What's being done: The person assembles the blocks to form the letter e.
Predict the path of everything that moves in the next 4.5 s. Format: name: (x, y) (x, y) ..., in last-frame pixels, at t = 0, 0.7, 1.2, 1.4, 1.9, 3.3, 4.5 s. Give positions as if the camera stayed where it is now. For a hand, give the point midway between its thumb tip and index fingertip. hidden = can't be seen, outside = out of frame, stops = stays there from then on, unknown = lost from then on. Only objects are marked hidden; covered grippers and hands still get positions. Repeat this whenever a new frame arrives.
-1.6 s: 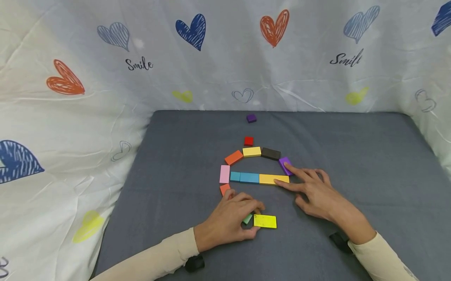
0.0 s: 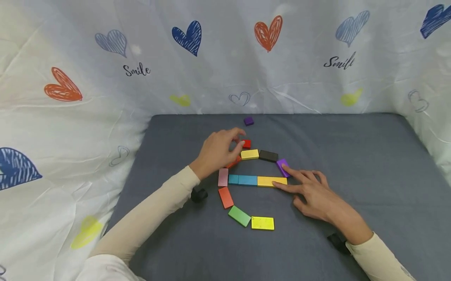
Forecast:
small red square block: (247, 144) (247, 144) (247, 142) (247, 141) (247, 132) (282, 199) (284, 224)
left hand: (243, 141) (243, 136) (246, 143) (245, 145) (247, 133) (281, 200) (283, 226)

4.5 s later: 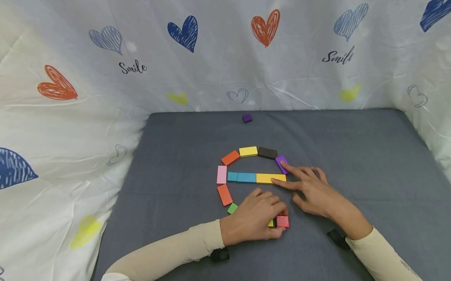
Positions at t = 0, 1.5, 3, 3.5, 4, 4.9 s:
small dark purple square block: (247, 118) (247, 118) (248, 119) (249, 119) (251, 119) (273, 161)
left hand: (282, 223) (279, 220) (247, 118) (250, 119) (253, 120) (274, 164)

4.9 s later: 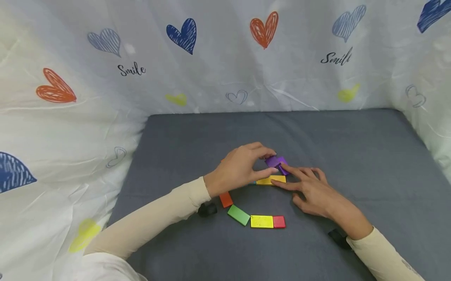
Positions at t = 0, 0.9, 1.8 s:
small dark purple square block: (272, 162) (288, 207) (292, 218)
left hand: (274, 165) (287, 208) (293, 218)

